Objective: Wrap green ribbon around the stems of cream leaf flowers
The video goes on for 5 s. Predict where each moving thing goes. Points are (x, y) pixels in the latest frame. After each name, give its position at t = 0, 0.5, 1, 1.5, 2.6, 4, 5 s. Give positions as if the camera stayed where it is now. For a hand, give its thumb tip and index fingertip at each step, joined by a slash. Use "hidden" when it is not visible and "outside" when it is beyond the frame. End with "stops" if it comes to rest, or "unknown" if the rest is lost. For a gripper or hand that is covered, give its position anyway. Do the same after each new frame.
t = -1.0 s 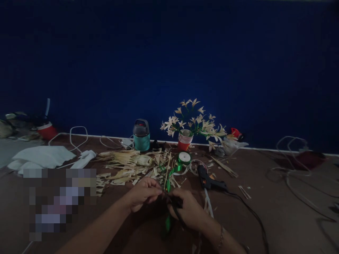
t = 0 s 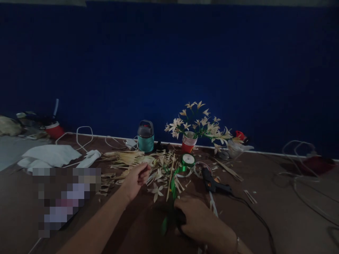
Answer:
cream leaf flower with thin stem: (149, 168) (150, 169) (160, 171) (162, 172) (168, 182) (164, 178) (162, 172)
left hand: (148, 164)/(149, 170) (151, 166)/(151, 172) (156, 172)/(158, 173) (163, 175)/(162, 178) (167, 184)/(170, 189) (167, 182)/(170, 187) (160, 176)/(159, 172)
right hand: (183, 225)/(179, 218) (176, 203)/(171, 200) (166, 175)/(165, 176) (164, 174)/(163, 174) (169, 176)/(171, 176) (171, 170)/(171, 175) (161, 180)/(161, 182)

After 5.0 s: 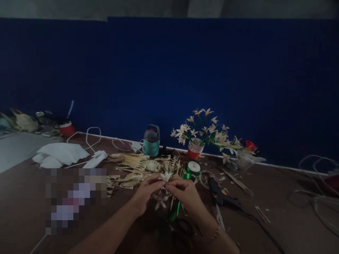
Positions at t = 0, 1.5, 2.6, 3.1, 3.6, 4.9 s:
right hand: (166, 186)/(165, 189) (162, 188)/(161, 196) (162, 188)/(163, 197) stops

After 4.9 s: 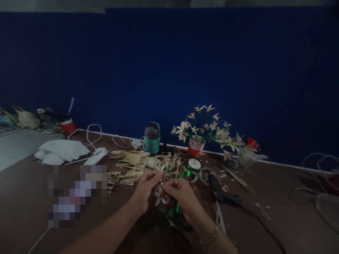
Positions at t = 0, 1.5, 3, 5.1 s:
cream leaf flower with thin stem: (162, 173) (186, 176) (177, 175) (183, 183)
black hot glue gun: (219, 191) (219, 191) (207, 200) (220, 206)
left hand: (162, 174)/(162, 178) (185, 184)/(184, 185) (176, 185)/(174, 187) (182, 193)/(178, 195)
right hand: (163, 184)/(164, 191) (187, 183)/(187, 180) (202, 206)/(203, 204) (207, 206)/(209, 207)

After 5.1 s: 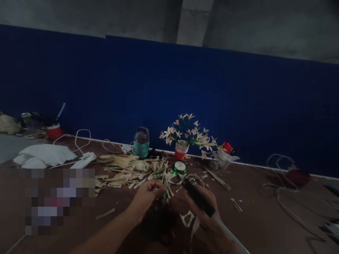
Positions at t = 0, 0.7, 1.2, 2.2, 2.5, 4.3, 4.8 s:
black hot glue gun: (198, 196) (185, 200) (185, 200) (185, 200) (185, 199) (185, 198) (186, 196)
right hand: (187, 197)/(189, 198) (178, 202)/(182, 207) (177, 202)/(181, 208) (177, 202)/(184, 208) (178, 200)/(185, 209) (177, 201)/(181, 204) unknown

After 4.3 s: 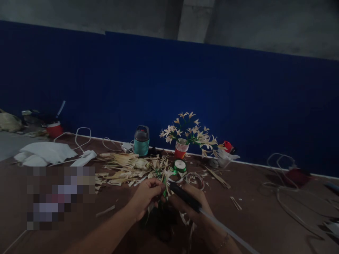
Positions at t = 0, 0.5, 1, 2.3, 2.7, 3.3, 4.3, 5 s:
cream leaf flower with thin stem: (167, 176) (166, 177) (165, 175) (178, 192) (162, 175) stops
black hot glue gun: (184, 196) (185, 194) (186, 192) (183, 179) (187, 187) (181, 192) stops
left hand: (167, 186)/(162, 189) (167, 188)/(162, 190) (165, 184)/(160, 186) (176, 206)/(172, 205) (163, 182)/(158, 185) (163, 183)/(160, 188) stops

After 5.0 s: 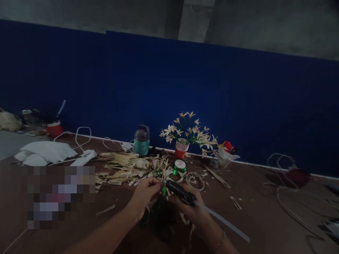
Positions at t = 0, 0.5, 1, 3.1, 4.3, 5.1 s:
black hot glue gun: (181, 192) hidden hidden (209, 185) stops
shiny green ribbon strip: (164, 190) (164, 190) (164, 190) (175, 170) (169, 183) (170, 188)
left hand: (165, 183)/(161, 188) (164, 181)/(162, 184) (160, 181)/(161, 183) (160, 178)/(155, 180) (162, 179)/(158, 182) (162, 182)/(159, 184)

